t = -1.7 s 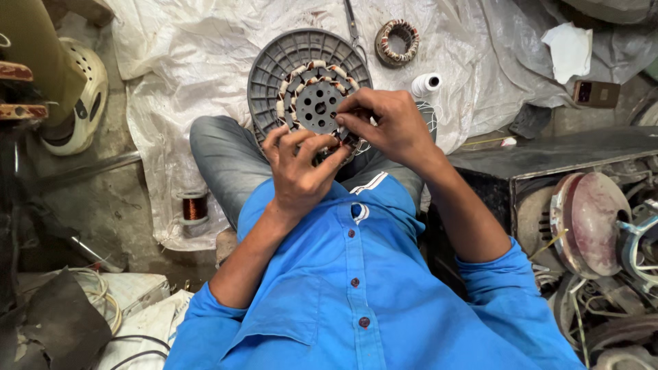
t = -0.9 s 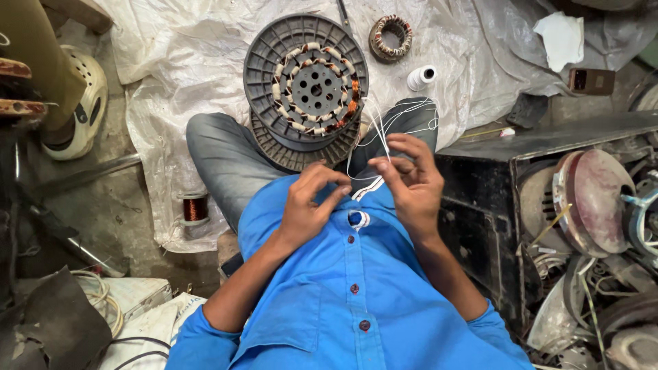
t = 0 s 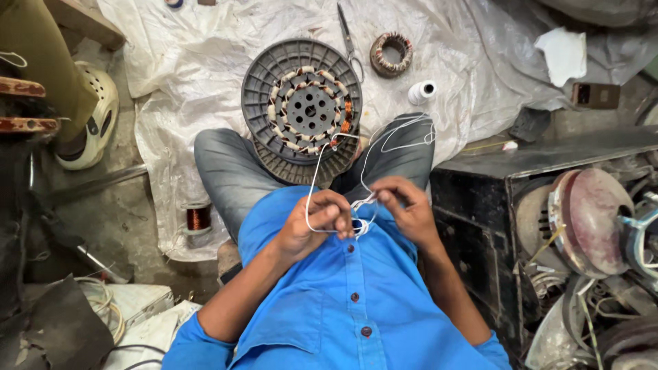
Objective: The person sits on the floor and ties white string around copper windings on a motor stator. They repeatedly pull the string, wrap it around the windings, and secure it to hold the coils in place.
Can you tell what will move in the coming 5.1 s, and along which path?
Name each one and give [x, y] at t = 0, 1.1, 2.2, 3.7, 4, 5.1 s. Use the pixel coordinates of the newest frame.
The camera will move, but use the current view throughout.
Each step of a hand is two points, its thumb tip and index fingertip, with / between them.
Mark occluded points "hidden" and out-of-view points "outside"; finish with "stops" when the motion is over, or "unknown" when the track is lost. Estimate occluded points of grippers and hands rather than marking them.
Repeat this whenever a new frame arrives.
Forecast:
white string: [362, 180] [380, 136] [348, 140] [362, 164] [384, 135] [388, 134]
left hand: [334, 208]/[346, 206] [302, 184]/[318, 186] [219, 205]/[240, 204] [298, 195]/[308, 198] [291, 190]/[301, 192] [305, 187]/[313, 189]
right hand: [381, 190]/[378, 183] [491, 112]/[489, 115] [455, 109]/[447, 114] [385, 141]/[397, 107] [442, 121]/[431, 124] [346, 173]/[352, 149]

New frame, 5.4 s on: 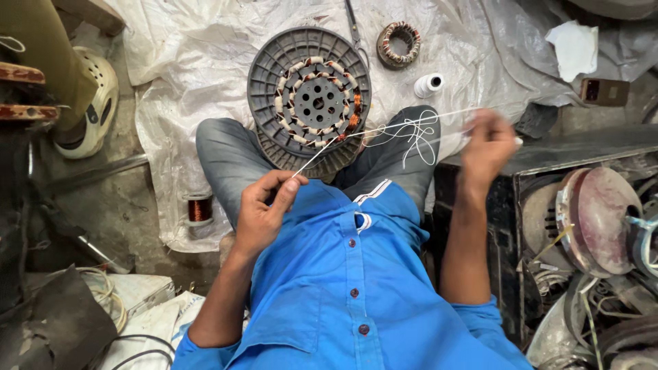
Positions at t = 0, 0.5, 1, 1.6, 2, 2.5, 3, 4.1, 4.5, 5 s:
white string: [396, 128] [369, 154] [356, 156] [378, 136] [391, 134] [376, 139] [391, 156] [389, 157] stops
left hand: [294, 181]/[304, 181] [310, 182]/[318, 184] [315, 183]/[322, 184] [318, 181]/[325, 182] [314, 178]/[323, 177] [314, 178]/[322, 177] [312, 174]/[323, 171] [303, 163]/[305, 159] [315, 157]/[312, 151] [325, 152]/[321, 141]
right hand: [481, 107]/[473, 111] [370, 148]/[371, 139] [351, 155]/[358, 141] [345, 163]/[346, 153] [432, 134]/[440, 132] [376, 152]/[377, 150] [434, 186]/[440, 188] [357, 200]/[353, 192] [364, 213]/[360, 203] [371, 211]/[369, 192]

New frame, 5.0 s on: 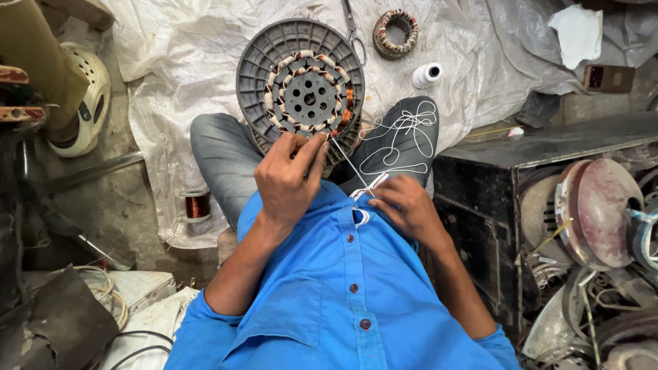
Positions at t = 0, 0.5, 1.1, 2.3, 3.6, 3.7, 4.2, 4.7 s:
white string: [389, 154] [410, 133] [402, 132] [397, 132] [413, 127] [415, 127] [413, 128] [410, 129]
left hand: [325, 145]/[321, 134] [319, 149]/[319, 133] [329, 144]/[321, 142] [315, 158]/[311, 154] [318, 146]/[311, 125] [320, 148]/[312, 116] [322, 148]/[314, 118] [321, 153]/[320, 135]
right hand: [371, 205]/[369, 186] [352, 135]/[355, 123] [351, 157]/[351, 151] [336, 163]/[338, 154] [345, 154]/[325, 141] [345, 151]/[325, 138] [334, 148]/[332, 136] [330, 146]/[338, 139]

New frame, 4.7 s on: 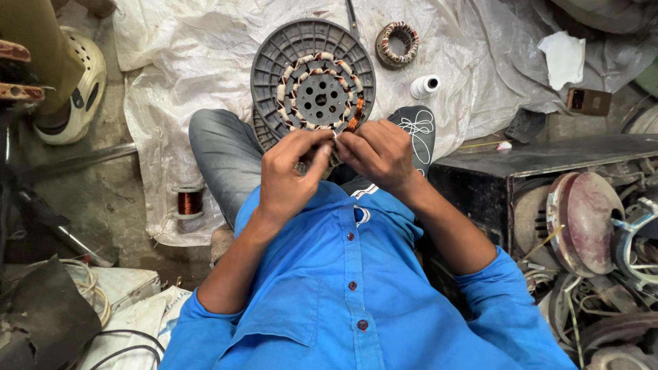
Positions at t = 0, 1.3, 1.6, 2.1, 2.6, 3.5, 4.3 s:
white string: [415, 132] [416, 130] [416, 130] [398, 132] [382, 164] stops
left hand: [327, 150]/[328, 133] [323, 149]/[317, 142] [320, 150]/[315, 142] [318, 151]/[315, 140] [323, 150]/[318, 140] [317, 153]/[321, 139] [318, 151]/[325, 145]
right hand: [335, 145]/[344, 138] [323, 146]/[329, 137] [329, 151]/[333, 141] [334, 165]/[331, 155] [312, 134]/[315, 126] [317, 121]/[328, 115] [327, 120]/[339, 116]

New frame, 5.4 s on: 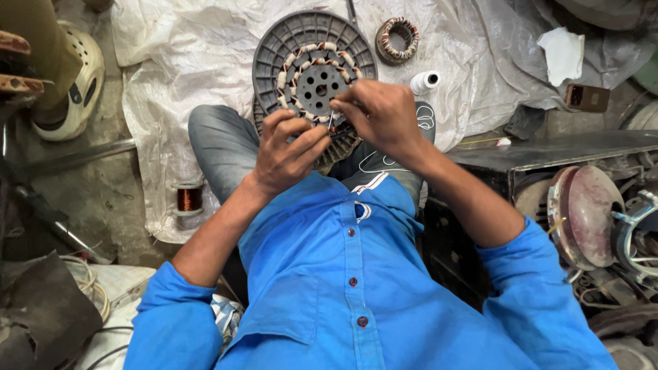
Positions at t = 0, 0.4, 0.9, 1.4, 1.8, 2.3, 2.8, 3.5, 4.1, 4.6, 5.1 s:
white string: [382, 161] [398, 133] [393, 139] [394, 144] [389, 148] [392, 152] [386, 158] [376, 155] [382, 158] [386, 146] [381, 125]
left hand: [321, 145]/[327, 138] [321, 147]/[327, 139] [330, 143]/[324, 137] [326, 149]/[329, 139] [322, 141]/[325, 133] [327, 139]/[330, 127] [326, 137]/[334, 127] [321, 138]/[328, 128] [332, 137]/[337, 128] [332, 132]/[338, 122] [333, 129]/[336, 120]
right hand: [331, 105]/[342, 105] [342, 172]/[345, 166] [329, 205]/[330, 194] [387, 213]/[387, 205] [410, 264]/[406, 254] [417, 274]/[410, 260] [348, 280]/[341, 265] [529, 133]/[539, 119] [511, 97]/[518, 85] [386, 67]/[388, 62] [360, 126]/[360, 122]

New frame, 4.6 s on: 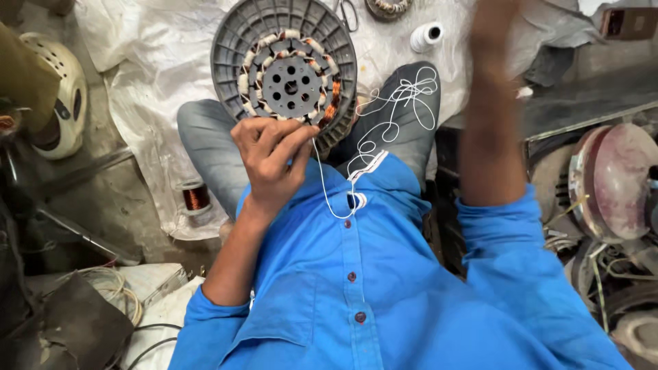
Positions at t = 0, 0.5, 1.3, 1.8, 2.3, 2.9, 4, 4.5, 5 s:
white string: [370, 146] [364, 122] [370, 143] [368, 156] [360, 157] [338, 164] [345, 174] [346, 170] [354, 163]
left hand: [311, 137]/[313, 128] [313, 132]/[312, 125] [312, 142]/[316, 133] [351, 151]/[345, 131] [345, 138]/[345, 127] [336, 140]/[338, 129] [305, 146]/[298, 134] stops
right hand: [379, 33]/[381, 25] [362, 99]/[362, 94] [391, 74]/[391, 64] [387, 121]/[390, 113] [389, 147]/[391, 137] [343, 145]/[339, 116] [327, 117]/[326, 110] [316, 117]/[315, 109] [314, 123]/[315, 113]

